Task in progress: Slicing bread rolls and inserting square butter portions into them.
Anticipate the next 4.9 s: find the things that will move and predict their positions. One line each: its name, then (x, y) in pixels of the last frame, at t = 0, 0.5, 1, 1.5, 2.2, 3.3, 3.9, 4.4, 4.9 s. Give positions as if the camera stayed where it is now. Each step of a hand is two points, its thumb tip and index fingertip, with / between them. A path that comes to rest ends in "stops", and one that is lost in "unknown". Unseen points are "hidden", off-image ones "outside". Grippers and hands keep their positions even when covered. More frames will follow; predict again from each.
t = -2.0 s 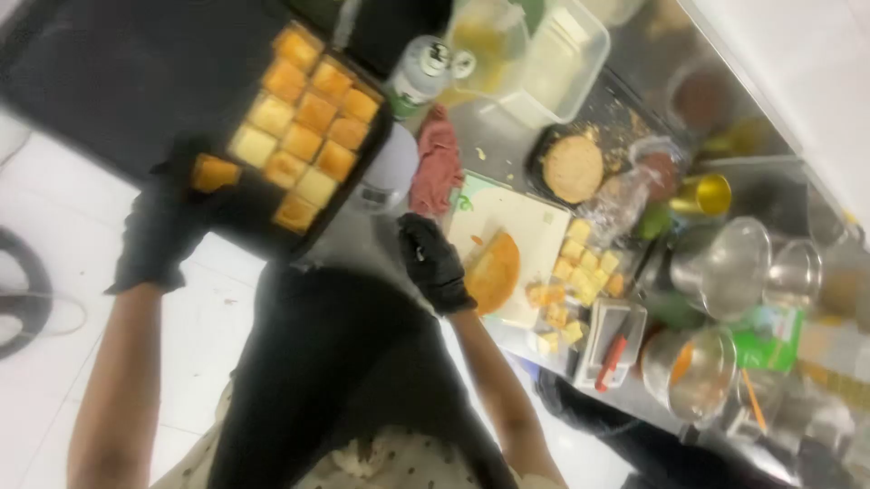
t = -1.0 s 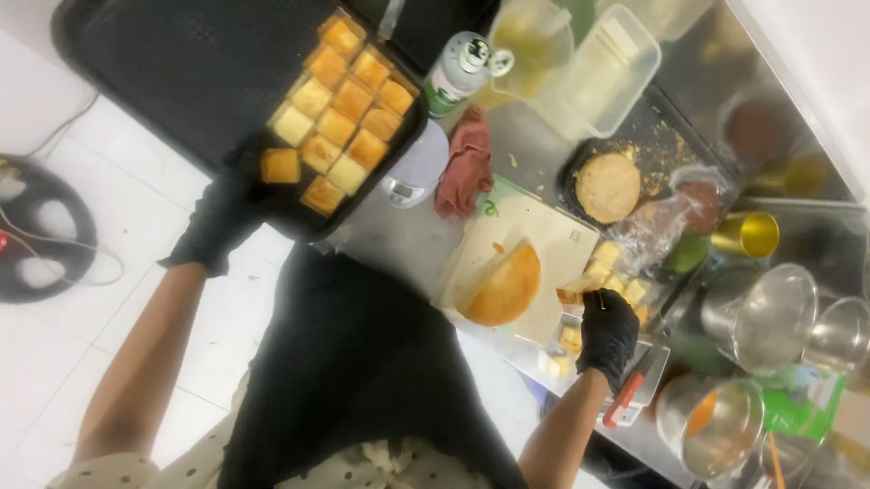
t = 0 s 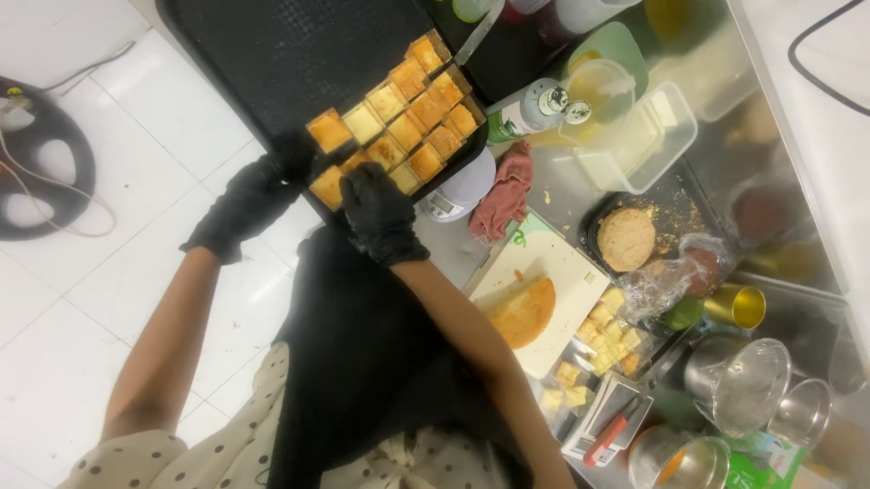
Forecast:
bunch of golden cake squares in cups: (340, 179) (355, 171) (365, 146) (388, 148) (363, 171) stops
light golden cake square in clear cup: (551, 399) (551, 399) (551, 399) (574, 372) (613, 328) (320, 236) (326, 157) (333, 155) (340, 153)
pale cake square in clear cup: (575, 395) (575, 395) (575, 395) hidden hidden (366, 250) (371, 206) stops
pale cake square in clear cup: hidden hidden hidden hidden (568, 400) (568, 400) (568, 400) (568, 400) (572, 342)
left hand: (293, 180)/(293, 165) (341, 204)/(330, 150) (394, 204)/(392, 146) (410, 220)/(416, 148) (468, 271)/(472, 208) (315, 226)/(325, 210) (336, 160)/(329, 122) (385, 139)/(379, 107) (531, 340)/(577, 293)
right hand: (343, 182)/(353, 186) (409, 244)/(411, 220) (604, 387)/(625, 386) (599, 377)/(622, 389) (594, 326)/(605, 319) (359, 275)/(373, 229) (386, 258)/(388, 234) (566, 406)/(606, 405) (554, 355)/(588, 337)

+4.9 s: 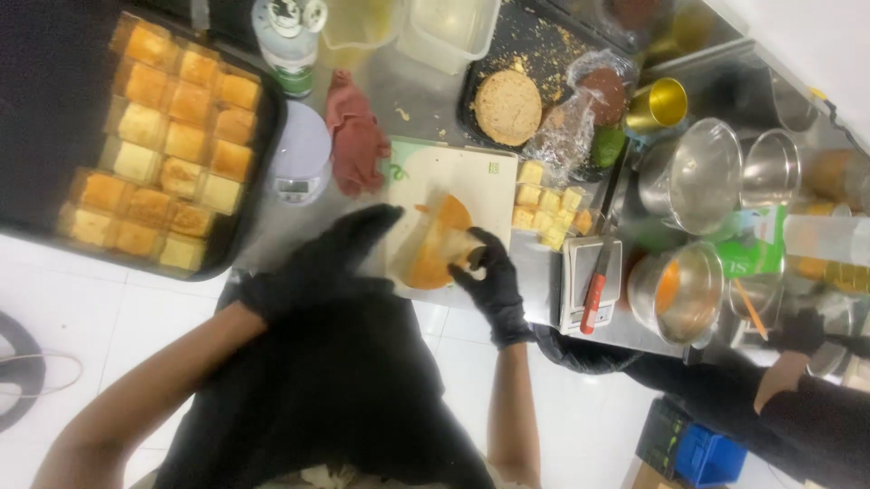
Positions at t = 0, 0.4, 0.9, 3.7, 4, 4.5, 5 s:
pale cake square in clear cup: (459, 249) (214, 187) (56, 32) (107, 47) stops
bunch of pale cake squares in cups: (527, 194) (527, 194) (518, 186) (83, 125) stops
bunch of pale yellow cake squares in cups: (556, 215) (556, 215) hidden (559, 204) (477, 208) outside outside
left hand: (386, 285)/(393, 214) (236, 218)/(198, 161) (58, 62)/(1, 25) (44, 194)/outside (34, 206)/(1, 188) outside outside
right hand: (453, 270)/(471, 233) (506, 200)/(511, 167) (520, 208)/(524, 171) (563, 209)/(572, 199) (502, 211)/(499, 194) outside (41, 248)/outside

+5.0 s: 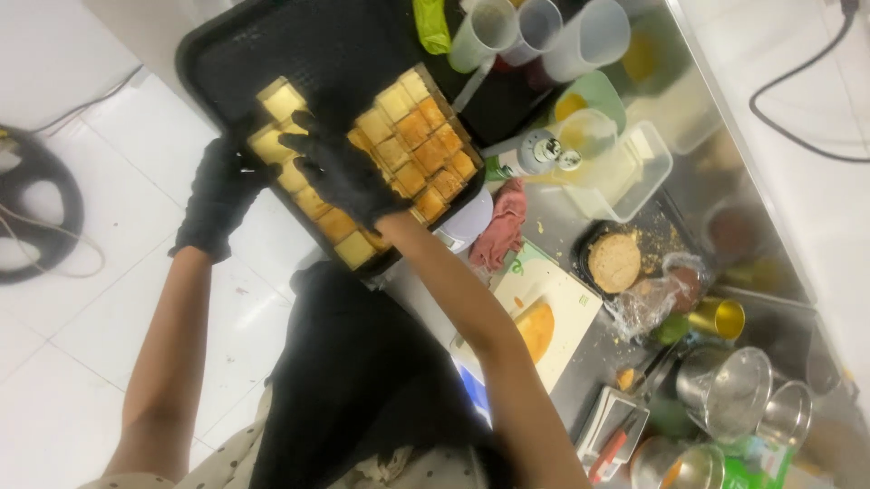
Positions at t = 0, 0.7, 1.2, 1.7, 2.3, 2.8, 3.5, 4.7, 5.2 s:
bunch of pale yellow cake squares in cups: (280, 136) (317, 135) (344, 135) (344, 135) hidden hidden hidden hidden hidden
browned cake square in clear cup: (625, 378) (636, 379) (545, 306) (360, 67) hidden hidden hidden hidden hidden
long red-handled knife: (629, 421) (629, 421) (629, 421) (629, 421) (637, 430) (600, 438) (535, 374) (527, 372) (528, 363)
left hand: (270, 166)/(260, 127) (395, 279)/(398, 276) (479, 279)/(490, 255) (366, 92)/(352, 43) (503, 298)/(535, 260) (531, 375)/(563, 348) (551, 350)/(575, 316) stops
right hand: (307, 165)/(290, 140) (625, 379)/(660, 385) (520, 314)/(550, 289) (478, 302)/(512, 276) (591, 454)/(607, 465) (549, 458)/(547, 449) (488, 411)/(490, 394) (481, 408)/(483, 392) (482, 397)/(484, 379)

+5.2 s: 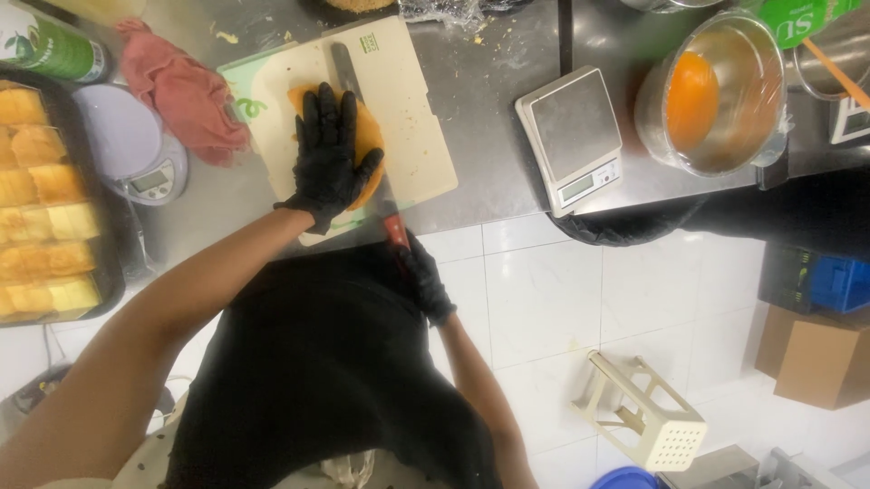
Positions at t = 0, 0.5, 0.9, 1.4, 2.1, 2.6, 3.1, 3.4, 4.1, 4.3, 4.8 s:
long red-handled knife: (385, 190) (387, 174) (399, 210) (389, 186) (395, 188) (407, 213) (469, 204) (450, 188) (443, 185) (442, 190) (464, 192)
half-round sponge cake: (347, 143) (360, 118) (360, 116) (361, 114) (360, 105) (358, 100) (304, 123) (295, 106) stops
left hand: (377, 154)/(346, 95) (387, 146)/(340, 78) (387, 113)/(332, 68) (392, 109)/(343, 63) (388, 99)/(341, 55) (382, 84)/(333, 45) (358, 116)/(324, 56) (427, 119)/(380, 63) (414, 101)/(345, 46) (421, 91)/(359, 56) (402, 101)/(402, 101)
right hand: (406, 255)/(404, 233) (413, 243)/(407, 220) (415, 282)/(426, 247) (401, 253)/(401, 215) (417, 250)/(416, 217) (428, 282)/(436, 251) (466, 282)/(481, 256) (455, 267)/(462, 239) (454, 265)/(457, 240) (453, 273)/(457, 242) (464, 276)/(470, 250)

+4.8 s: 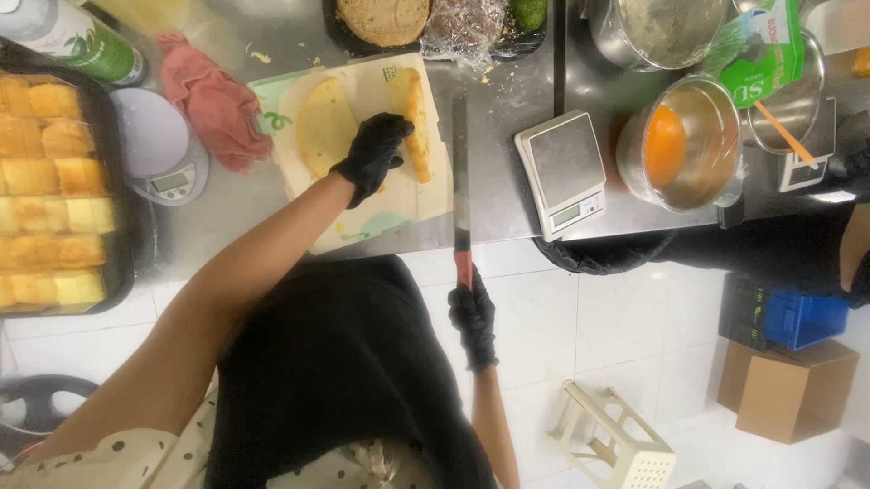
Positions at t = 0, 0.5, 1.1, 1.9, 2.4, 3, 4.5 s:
long red-handled knife: (462, 212) (470, 215) (435, 200) (440, 187) (433, 186) (424, 198) (398, 180)
half-round pale cake slice: (413, 122) (401, 122) (379, 109) (369, 94) (372, 97) (369, 87) (400, 121)
left hand: (410, 127)/(409, 128) (388, 130)/(396, 119) (375, 125)/(381, 115) (392, 138)/(388, 98) (402, 137)/(394, 102) (406, 125)/(395, 101) (350, 84)/(379, 73)
right hand: (460, 291)/(465, 267) (459, 298)/(466, 267) (446, 281)/(444, 259) (449, 275)/(447, 251) (443, 271)/(441, 246) (437, 280)/(435, 256) (426, 266)/(422, 240)

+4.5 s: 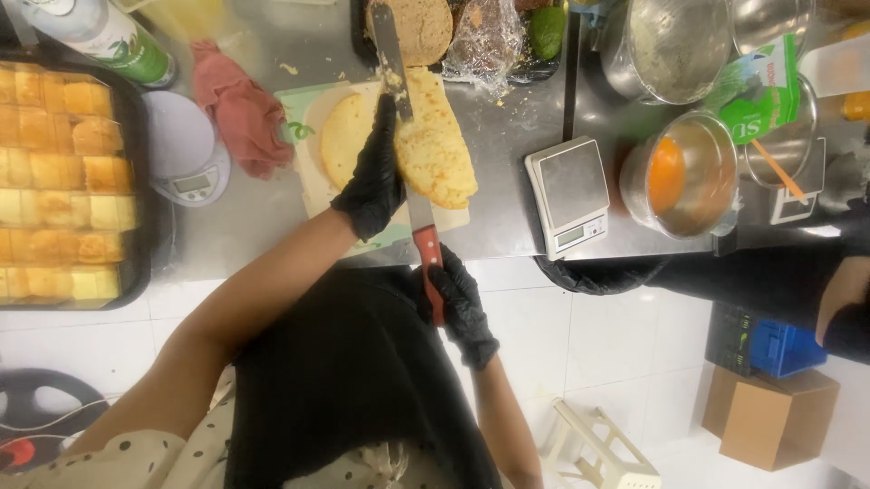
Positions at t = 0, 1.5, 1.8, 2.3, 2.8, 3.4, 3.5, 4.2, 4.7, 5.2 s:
long red-handled knife: (416, 193) (475, 65) (495, 145) (497, 199) (477, 184) (477, 189) (482, 195) (424, 190) (407, 184) (401, 170)
half-round sponge cake: (347, 139) (347, 139) (347, 139) (347, 139) (268, 187) (115, 163) (73, 178) (169, 156) (135, 171) (169, 165)
half-round pale cake slice: (435, 140) (378, 88) outside (397, 141) (361, 151) (378, 180) (378, 180) hidden hidden hidden
left hand: (382, 100)/(408, 91) (331, 46)/(380, 44) (375, 34)/(395, 34) (410, 131)/(410, 123) (354, 154)/(327, 110) (339, 163)/(350, 125) (342, 163)/(357, 125) (344, 113)/(363, 86) (345, 124)/(363, 90) (346, 109)/(362, 91)
right hand: (437, 278)/(433, 252) (492, 158)/(489, 130) (493, 218)/(492, 197) (477, 260)/(497, 237) (387, 191)/(396, 155) (455, 227)/(489, 206) (462, 239)/(491, 220) (436, 270)/(433, 242) (432, 265)/(428, 234) (428, 258)/(423, 227)

